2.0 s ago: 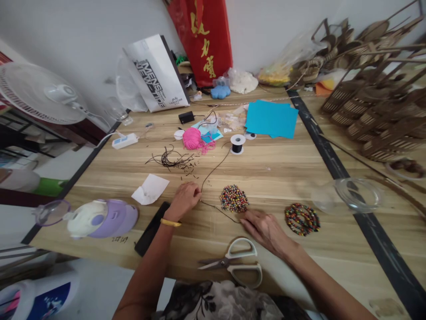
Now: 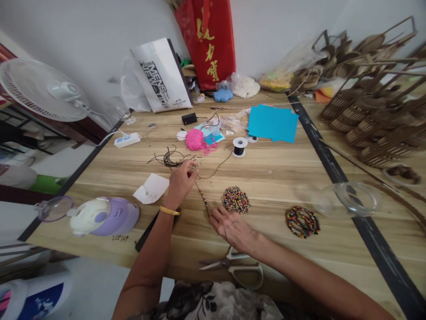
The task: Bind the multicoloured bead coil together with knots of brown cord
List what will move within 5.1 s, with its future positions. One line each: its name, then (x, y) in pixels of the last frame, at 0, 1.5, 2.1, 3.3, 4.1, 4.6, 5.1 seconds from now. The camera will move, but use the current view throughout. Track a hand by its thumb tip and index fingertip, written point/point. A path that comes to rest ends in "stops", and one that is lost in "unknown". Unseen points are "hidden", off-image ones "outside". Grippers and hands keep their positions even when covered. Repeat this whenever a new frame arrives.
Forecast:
brown cord threaded with beads: (202, 196) (205, 196) (201, 208) (194, 200) (192, 199) stops
left hand: (199, 171)/(198, 167) (194, 189)/(195, 191) (201, 199)/(208, 196) (227, 201)/(225, 203) (225, 197)/(222, 200) (219, 194)/(216, 197) (221, 195)/(217, 198)
right hand: (217, 223)/(213, 223) (226, 214)/(224, 216) (223, 216)/(223, 220) (250, 195)/(249, 198) (252, 196)/(249, 195) (247, 193)/(247, 194) (238, 185)/(237, 190)

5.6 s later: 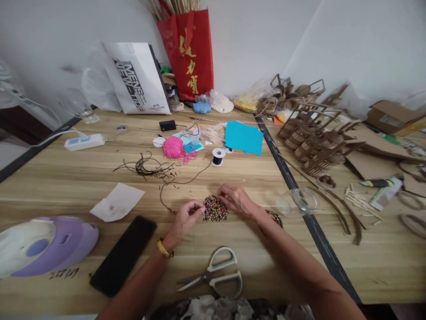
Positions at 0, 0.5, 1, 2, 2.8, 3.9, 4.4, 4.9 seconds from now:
left hand: (206, 209)/(203, 212) (212, 217)/(213, 220) stops
right hand: (219, 197)/(218, 199) (218, 218)/(217, 219) stops

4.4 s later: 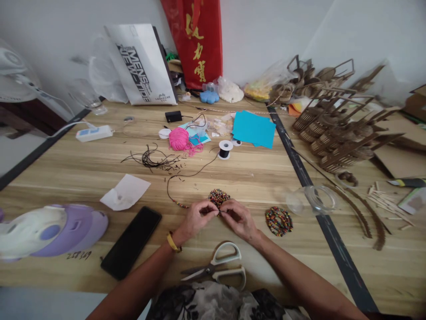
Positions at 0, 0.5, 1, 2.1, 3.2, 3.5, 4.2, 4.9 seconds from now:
left hand: (218, 212)/(218, 215) (218, 212)/(218, 214) (217, 212)/(219, 214) (218, 213)/(219, 214) (211, 213)/(216, 207) (200, 212)/(207, 211) (198, 213)/(202, 212) (196, 207)/(198, 210)

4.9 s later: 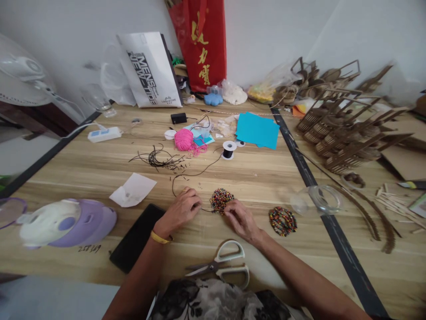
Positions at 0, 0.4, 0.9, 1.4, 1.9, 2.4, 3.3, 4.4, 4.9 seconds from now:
brown cord threaded with beads: (188, 202) (186, 204) (187, 204) (186, 204) (185, 203) (182, 199) (188, 204) (184, 202) (180, 199)
left hand: (200, 205)/(202, 208) (220, 215)/(226, 208) (220, 216)/(222, 215) (219, 215)/(219, 218) (216, 210)/(215, 213) (211, 199)/(208, 202) (221, 220)/(220, 222) (215, 212)/(215, 215) (209, 198)/(206, 201)
right hand: (227, 213)/(224, 215) (227, 216)/(223, 216) (225, 217)/(222, 217) (227, 215)/(223, 215) (239, 197)/(235, 195) (239, 198)/(236, 199) (240, 209)/(239, 209) (224, 217)/(221, 219) (212, 235)/(207, 237)

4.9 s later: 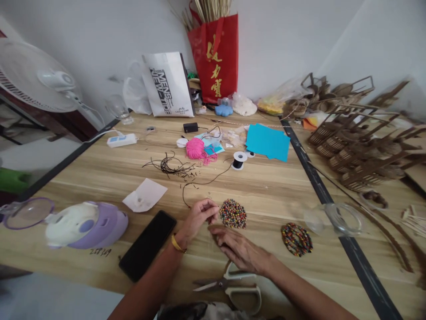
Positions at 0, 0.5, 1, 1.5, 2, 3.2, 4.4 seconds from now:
left hand: (221, 208)/(217, 211) (221, 211)/(217, 213) (230, 226)/(226, 227) (229, 227)/(227, 228) (226, 230)/(227, 232) (217, 237)/(219, 233) (220, 213)/(226, 207)
right hand: (223, 248)/(218, 250) (228, 239)/(224, 240) (234, 230)/(231, 230) (234, 228)/(231, 229) (232, 231)/(230, 233) (246, 237)/(254, 210) (235, 223)/(246, 199)

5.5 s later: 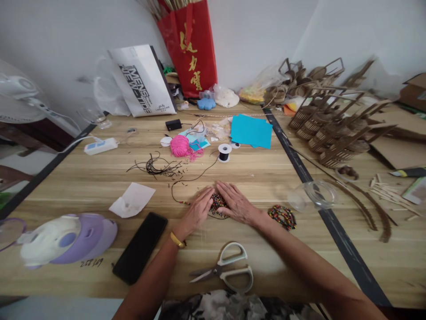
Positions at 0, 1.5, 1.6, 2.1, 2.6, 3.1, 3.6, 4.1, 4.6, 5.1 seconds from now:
white-handled scissors: (220, 269) (220, 269) (220, 269) (220, 269) (220, 269) (220, 269) (223, 268) (266, 247) (263, 252) (241, 251)
left hand: (213, 201)/(216, 190) (210, 210)/(208, 215) (211, 211)/(209, 216) (221, 218)/(224, 227) (218, 233)/(211, 217) (232, 233)/(242, 230) (234, 229)/(242, 226) (230, 224)/(237, 221) (233, 227)/(236, 227) (233, 237)/(236, 237)
right hand: (217, 211)/(216, 186) (238, 216)/(238, 217) (237, 216)/(237, 217) (241, 209)/(232, 206) (181, 301)/(168, 256) (221, 267)/(208, 252) (231, 272)/(218, 260) (283, 260)/(265, 246) (276, 267)/(263, 254) (249, 259)/(242, 251)

